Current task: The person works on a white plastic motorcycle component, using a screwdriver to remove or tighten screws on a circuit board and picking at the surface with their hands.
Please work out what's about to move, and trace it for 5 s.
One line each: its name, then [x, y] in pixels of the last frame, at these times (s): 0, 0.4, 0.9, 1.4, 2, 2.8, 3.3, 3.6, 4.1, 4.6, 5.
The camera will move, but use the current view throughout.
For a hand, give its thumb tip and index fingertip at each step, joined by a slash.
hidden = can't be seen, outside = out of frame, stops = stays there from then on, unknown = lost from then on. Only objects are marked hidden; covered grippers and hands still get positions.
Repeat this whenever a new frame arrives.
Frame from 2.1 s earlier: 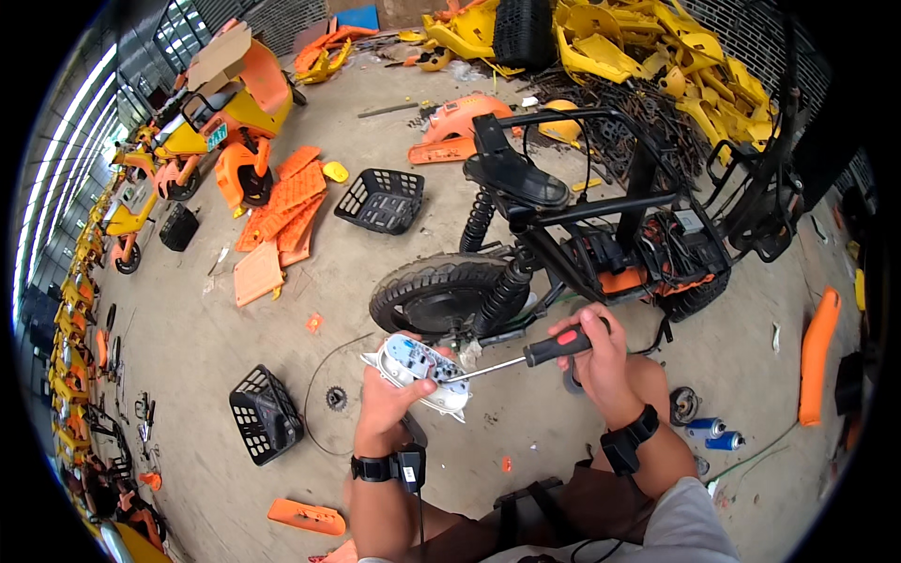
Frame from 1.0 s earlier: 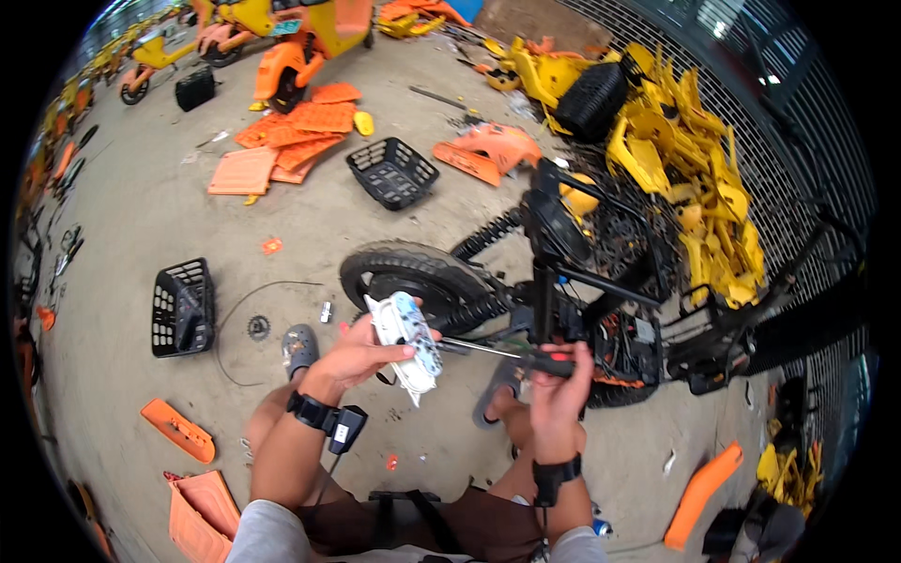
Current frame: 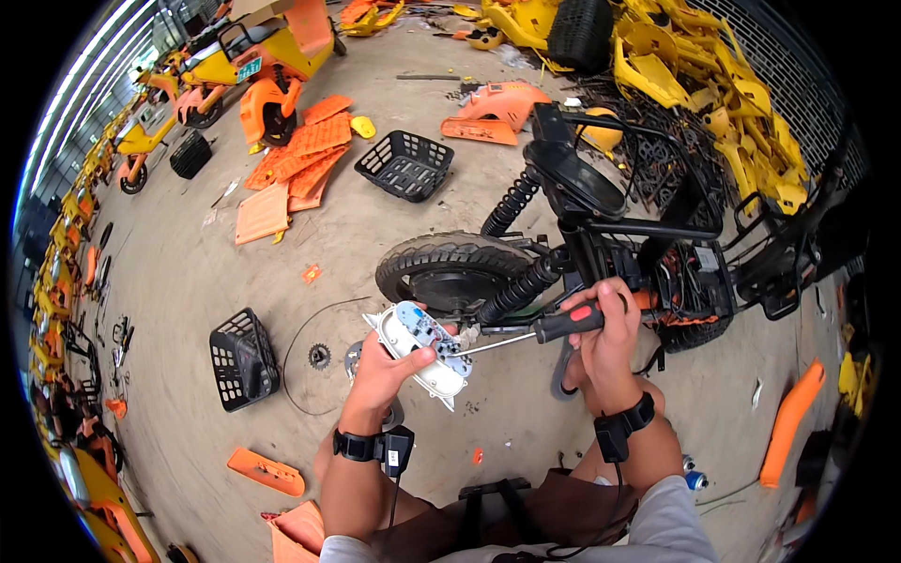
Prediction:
black and red screwdriver: [541, 331] [536, 333] [534, 334] [525, 329] [520, 327] [517, 325] [525, 329] stops
left hand: [437, 350]/[423, 309] [439, 352]/[426, 314] [442, 350]/[428, 320] [440, 350]/[427, 323] [437, 353]/[425, 326] [437, 353]/[427, 327] [440, 353]/[430, 326] [441, 355]/[432, 327] [441, 355]/[432, 329] [442, 358]/[435, 333] [445, 356]/[438, 335]
right hand: [607, 281]/[593, 293] [598, 284]/[587, 297] [591, 290]/[582, 299] [579, 283]/[570, 297] [562, 299]/[565, 279] [562, 297]/[565, 268] [565, 302]/[569, 273] [563, 304]/[569, 277] [566, 313]/[572, 280] [565, 311]/[569, 280] [564, 306]/[576, 269]

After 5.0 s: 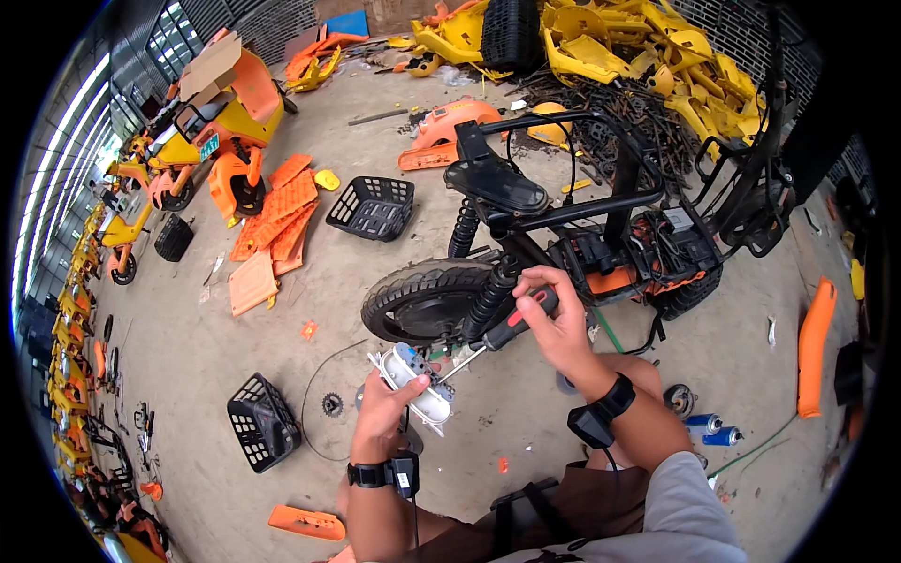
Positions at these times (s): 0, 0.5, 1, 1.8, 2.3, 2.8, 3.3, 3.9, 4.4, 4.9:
black and red screwdriver: [494, 339] [506, 341] [513, 335] [511, 327] [506, 330] [518, 334] [465, 380] [471, 374] [516, 397] [521, 469]
left hand: [427, 379]/[419, 361] [435, 376]/[429, 359] [434, 376]/[432, 353] [432, 380]/[422, 350] [433, 378]/[420, 351] [435, 380]/[419, 353] [436, 383]/[419, 357] [439, 378]/[426, 354] [435, 390]/[419, 340] [432, 393]/[405, 356]
right hand: [519, 307]/[523, 270] [533, 302]/[545, 271] [548, 292]/[557, 267] [548, 286]/[556, 266] [542, 291]/[552, 271] [550, 295]/[564, 271] [458, 385]/[452, 372] [454, 375]/[455, 368] [504, 353]/[505, 357] [519, 432]/[520, 436]

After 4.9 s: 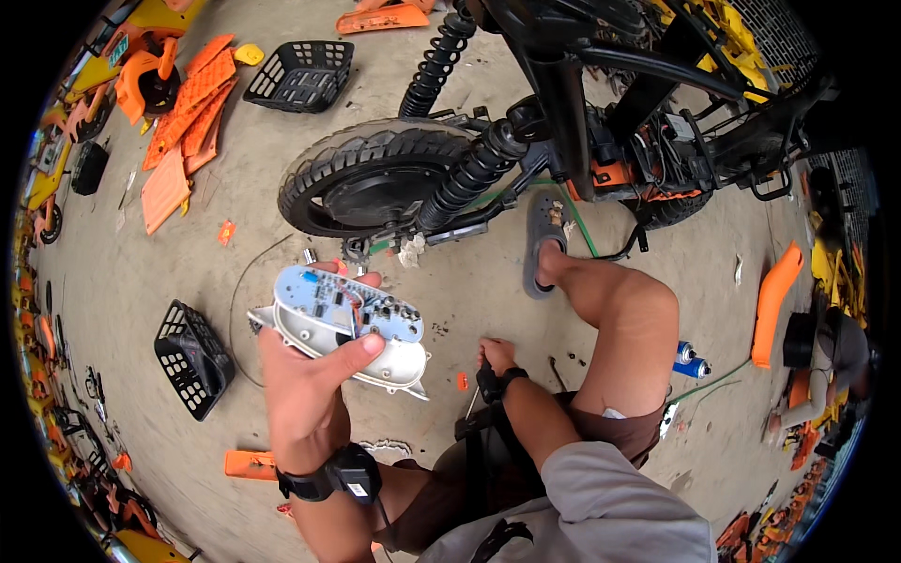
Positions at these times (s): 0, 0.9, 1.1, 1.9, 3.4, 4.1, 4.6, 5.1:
white plastic housing with circuit board: [346, 324] [347, 313] [372, 308] [359, 291] [349, 298] [358, 297] stops
black and red screwdriver: [481, 383] [521, 295] [613, 256] [578, 278] [535, 300] [545, 295] [538, 285] [539, 277]
left hand: [385, 340]/[335, 270] [392, 333]/[342, 246] [406, 339]/[359, 250] [393, 318]/[334, 237] [396, 317]/[354, 263] [397, 316]/[359, 263] [388, 311]/[343, 252] [394, 313]/[349, 253]
right hand: [478, 338]/[480, 343] [546, 229]/[534, 242] [677, 220]/[648, 228] [665, 248]/[648, 255] [583, 319]/[599, 298] [590, 303]/[623, 276] [586, 292]/[617, 243] [595, 286]/[621, 216]

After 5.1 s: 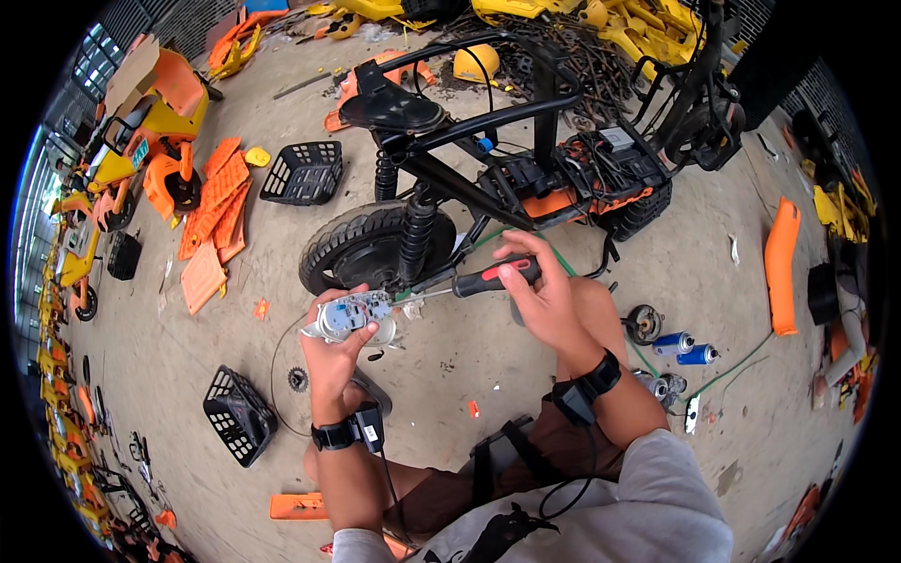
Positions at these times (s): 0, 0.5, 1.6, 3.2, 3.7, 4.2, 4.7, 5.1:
white plastic housing with circuit board: [353, 315] [355, 315] [353, 314] [339, 315] [335, 315] [324, 325] stops
black and red screwdriver: [460, 286] [462, 285] [464, 285] [475, 271] [526, 345] [509, 357] [511, 368] [506, 376]
left hand: [379, 327]/[347, 293] [379, 326]/[349, 292] [379, 328]/[346, 292] [358, 327]/[340, 298] [337, 338]/[319, 306] [342, 336]/[323, 305] stops
right hand: [504, 284]/[509, 232] [505, 281]/[509, 232] [507, 286]/[512, 247] [523, 257]/[519, 255] [530, 336]/[534, 340] [524, 350]/[531, 348] [526, 376]/[524, 367] [518, 395]/[519, 390]

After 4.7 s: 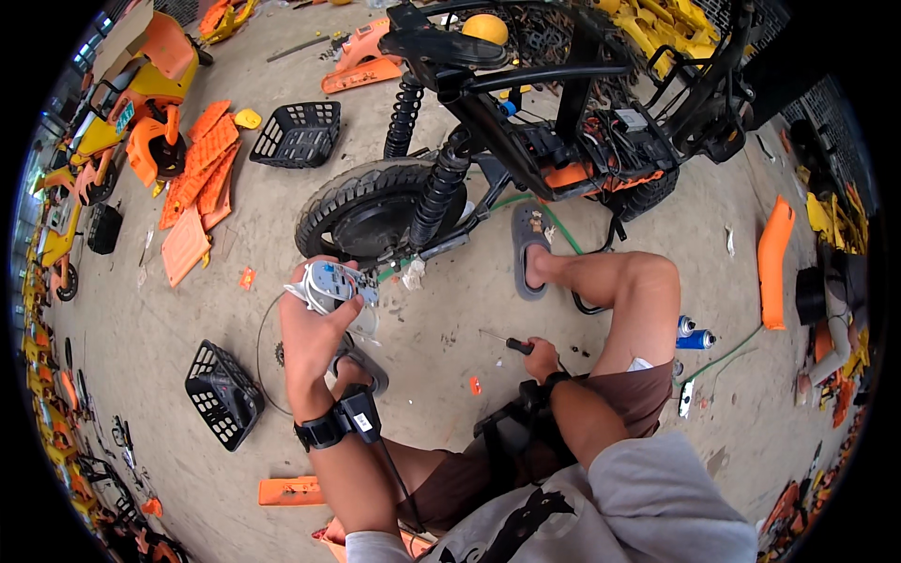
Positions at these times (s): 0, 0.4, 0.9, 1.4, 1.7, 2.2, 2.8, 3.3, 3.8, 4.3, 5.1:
white plastic housing with circuit board: [336, 291] [336, 294] [336, 293] [335, 290] [333, 291] [335, 288] [336, 287] [347, 291] [374, 304] [399, 292] [392, 297]
black and red screwdriver: [512, 343] [507, 352] [503, 354] [504, 347] [504, 350] [504, 350] [506, 345] [484, 341] [534, 274] [510, 295] [504, 301]
left hand: [360, 301]/[338, 263] [360, 303]/[337, 264] [361, 303]/[338, 264] [359, 300]/[334, 262] [359, 299]/[335, 261] [360, 297]/[336, 261] [361, 297]/[337, 260] [369, 300]/[341, 259] [400, 321]/[368, 263] [426, 311]/[405, 267] [422, 314]/[409, 274]
right hand: [528, 353]/[526, 343] [520, 373]/[520, 367] [513, 373]/[516, 372] [514, 350]/[511, 361] [514, 349]/[510, 361] [516, 349]/[511, 357] [515, 342]/[514, 356] [497, 352]/[494, 357] [558, 298]/[554, 276] [536, 314]/[540, 292] [531, 319]/[534, 297]

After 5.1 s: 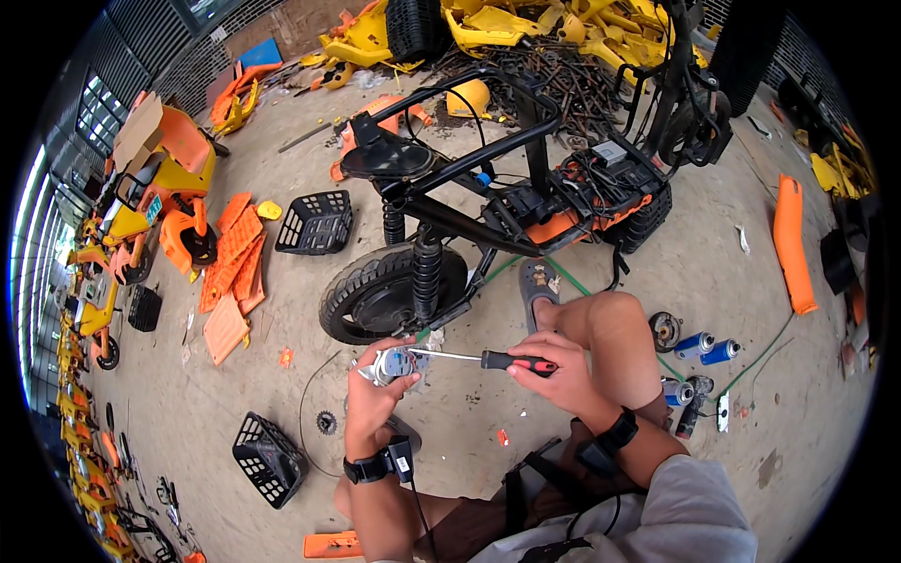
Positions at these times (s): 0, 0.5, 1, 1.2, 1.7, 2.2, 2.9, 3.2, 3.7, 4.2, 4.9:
right hand: [513, 371]/[513, 352] [520, 359]/[521, 342] [523, 360]/[532, 327] [524, 362]/[532, 328] [523, 362]/[529, 325] [530, 345]/[541, 307] [532, 346]/[545, 305] [531, 348]/[540, 308] [527, 350]/[533, 309] [526, 349]/[531, 311] [530, 342]/[528, 319]

